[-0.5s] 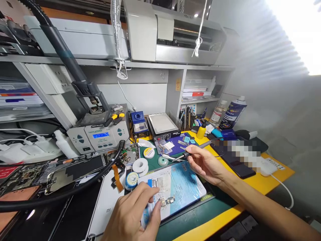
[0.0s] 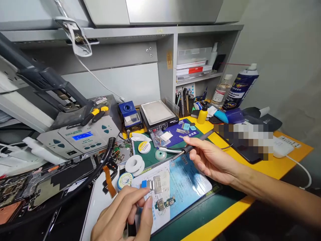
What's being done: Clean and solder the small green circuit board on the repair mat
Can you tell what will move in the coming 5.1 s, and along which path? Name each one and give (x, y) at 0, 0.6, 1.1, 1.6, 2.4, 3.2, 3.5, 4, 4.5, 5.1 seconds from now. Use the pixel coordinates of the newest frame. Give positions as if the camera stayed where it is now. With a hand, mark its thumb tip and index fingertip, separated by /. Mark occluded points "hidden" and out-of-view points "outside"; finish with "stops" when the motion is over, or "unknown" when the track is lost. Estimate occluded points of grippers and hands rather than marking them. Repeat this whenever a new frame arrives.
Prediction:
soldering iron: (197, 142) (199, 139) (199, 137) (198, 140) (202, 133) (196, 139) (201, 149) (202, 147) (202, 145) (195, 146)
round tin of yellow flux: (144, 149) (144, 149) (144, 149) (144, 149) (123, 137) (143, 166) (159, 164) (164, 164) (167, 158) (167, 160)
round flux tin lid: (144, 147) (144, 147) (144, 147) (144, 147) (121, 137) (139, 167) (155, 164) (161, 165) (163, 158) (163, 161)
right hand: (183, 138)/(190, 157) (187, 137)/(194, 144) (189, 136)/(196, 139) (188, 137)/(196, 141) (190, 129)/(189, 135) (167, 141)/(162, 138) (165, 170)/(158, 148) (171, 168)/(169, 147) (174, 169)/(170, 141) (169, 170)/(164, 142)

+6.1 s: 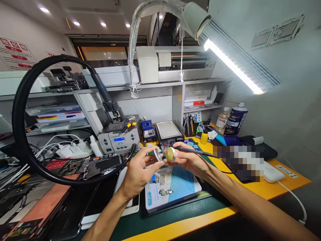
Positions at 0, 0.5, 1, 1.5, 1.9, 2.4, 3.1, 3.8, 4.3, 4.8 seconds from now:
soldering iron: (188, 150) (193, 147) (190, 145) (190, 147) (192, 145) (185, 134) (145, 122) (144, 125) stops
round tin of yellow flux: (170, 155) (175, 150) (177, 150) (174, 155) (174, 158) (116, 152) (116, 155) (121, 156) (125, 157) (127, 158)
round flux tin lid: (158, 155) (122, 184) (123, 184) (123, 185) (123, 185) (123, 185) (123, 185) (123, 185) hidden hidden
left hand: (161, 162)/(160, 149) (125, 189)/(121, 176) (126, 190)/(124, 176) (179, 160)/(172, 148) (179, 161)/(174, 152) (121, 151)/(112, 145) (120, 155)/(114, 148) (126, 157)/(119, 149) (131, 161)/(123, 150) (132, 161)/(126, 151)
right hand: (174, 153)/(171, 147) (177, 142)/(172, 147) (178, 141)/(173, 147) (176, 147)/(169, 150) (177, 143)/(171, 148) (172, 133)/(170, 134) (144, 123)/(146, 122) (145, 128)/(147, 126) (169, 146)/(170, 143) (182, 143)/(183, 142)

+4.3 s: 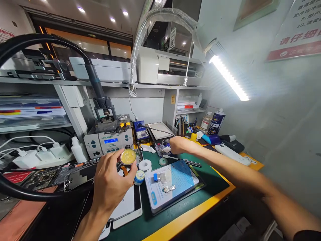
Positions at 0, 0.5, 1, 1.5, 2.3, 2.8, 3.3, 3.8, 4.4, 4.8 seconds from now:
round tin of yellow flux: (128, 157) (130, 158) (131, 158) (133, 159) (135, 159) (136, 159) (134, 159) (134, 158) (133, 158) (127, 156)
slim metal tool with white tip: (185, 161) (185, 161) (185, 161) (185, 161) (184, 161) (196, 139) (174, 144) (166, 146) stops
metal tweezers: hidden hidden hidden hidden hidden hidden hidden (182, 138) (196, 148) (170, 144)
left hand: (134, 160)/(125, 149) (136, 160)/(128, 150) (136, 160)/(129, 150) (139, 161)/(131, 151) (141, 163)/(134, 151) (141, 163)/(133, 151) (139, 161)/(132, 151) (140, 161)/(133, 152) (138, 161)/(131, 152) (133, 158)/(124, 150)
right hand: (165, 145)/(164, 142) (177, 142)/(177, 141) (171, 145)/(172, 146) (175, 141)/(175, 141) (191, 164)/(190, 162) (200, 148)/(199, 147) (183, 146)/(181, 145) (178, 140)/(178, 138) (191, 152)/(192, 153) (168, 153)/(169, 152)

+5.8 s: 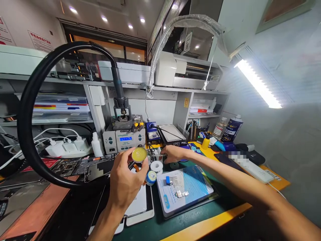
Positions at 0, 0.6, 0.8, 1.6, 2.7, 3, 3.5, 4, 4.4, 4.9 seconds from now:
round tin of yellow flux: (139, 155) (139, 155) (139, 155) (140, 155) (166, 172) (168, 173) (170, 176) (171, 179) (171, 181) (172, 183)
metal tweezers: (161, 155) (163, 147) (160, 142) (162, 144) (202, 158) (195, 155) (194, 166) (196, 167) stops
left hand: (145, 155)/(136, 149) (145, 155)/(137, 149) (145, 155)/(137, 148) (146, 156)/(137, 149) (166, 179)/(167, 163) (168, 180)/(168, 164) (167, 183)/(170, 166) (171, 184)/(169, 170) (171, 186)/(168, 169) (169, 188)/(167, 172)
right hand: (160, 161)/(159, 157) (159, 152)/(160, 149) (160, 151)/(161, 148) (161, 153)/(162, 150) (194, 163)/(195, 165) (188, 163)/(184, 162) (186, 175)/(185, 171) (185, 178)/(185, 170) (186, 182)/(186, 169) (186, 183)/(185, 171)

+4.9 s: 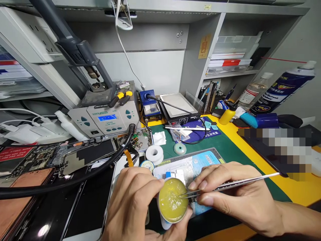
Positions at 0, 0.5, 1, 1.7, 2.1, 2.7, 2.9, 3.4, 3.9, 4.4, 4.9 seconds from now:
round tin of yellow flux: (173, 199) (174, 200) (174, 200) (174, 201) (173, 201) (174, 201) (174, 201) (173, 199) (173, 197) (173, 195) (172, 191)
metal tweezers: (228, 185) (230, 187) (234, 189) (237, 195) (238, 197) (239, 198) (240, 199) (238, 198) (229, 189) (231, 188) (235, 186)
left hand: (170, 200)/(165, 183) (176, 199)/(166, 186) (175, 199)/(166, 186) (170, 199)/(165, 187) (175, 199)/(166, 187) (173, 198)/(166, 187) (174, 200)/(166, 190) (172, 198)/(164, 190) (174, 195)/(166, 188) (172, 190)/(166, 183) (172, 194)/(165, 183)
right hand: (200, 201)/(202, 193) (201, 204)/(204, 197) (200, 204)/(202, 196) (203, 209)/(203, 202) (202, 210)/(203, 204) (202, 209)/(201, 204) (203, 208)/(202, 205) (203, 207)/(202, 204) (203, 199)/(204, 195) (205, 197)/(210, 192) (205, 194)/(208, 191)

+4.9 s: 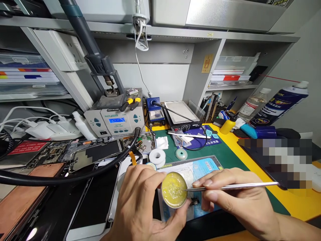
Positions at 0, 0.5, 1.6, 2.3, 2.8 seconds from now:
round tin of yellow flux: (174, 189) (175, 191) (175, 192) (175, 193) (178, 199)
metal tweezers: (229, 186) (228, 187) (227, 190) (229, 190) (230, 195)
left hand: (174, 194)/(168, 181) (175, 196)/(169, 180) (176, 195)/(169, 180) (176, 197)/(170, 182) (177, 203)/(175, 182)
right hand: (204, 194)/(206, 188) (204, 197)/(204, 188) (201, 200)/(198, 193) (204, 196)/(204, 191) (202, 202)/(196, 195)

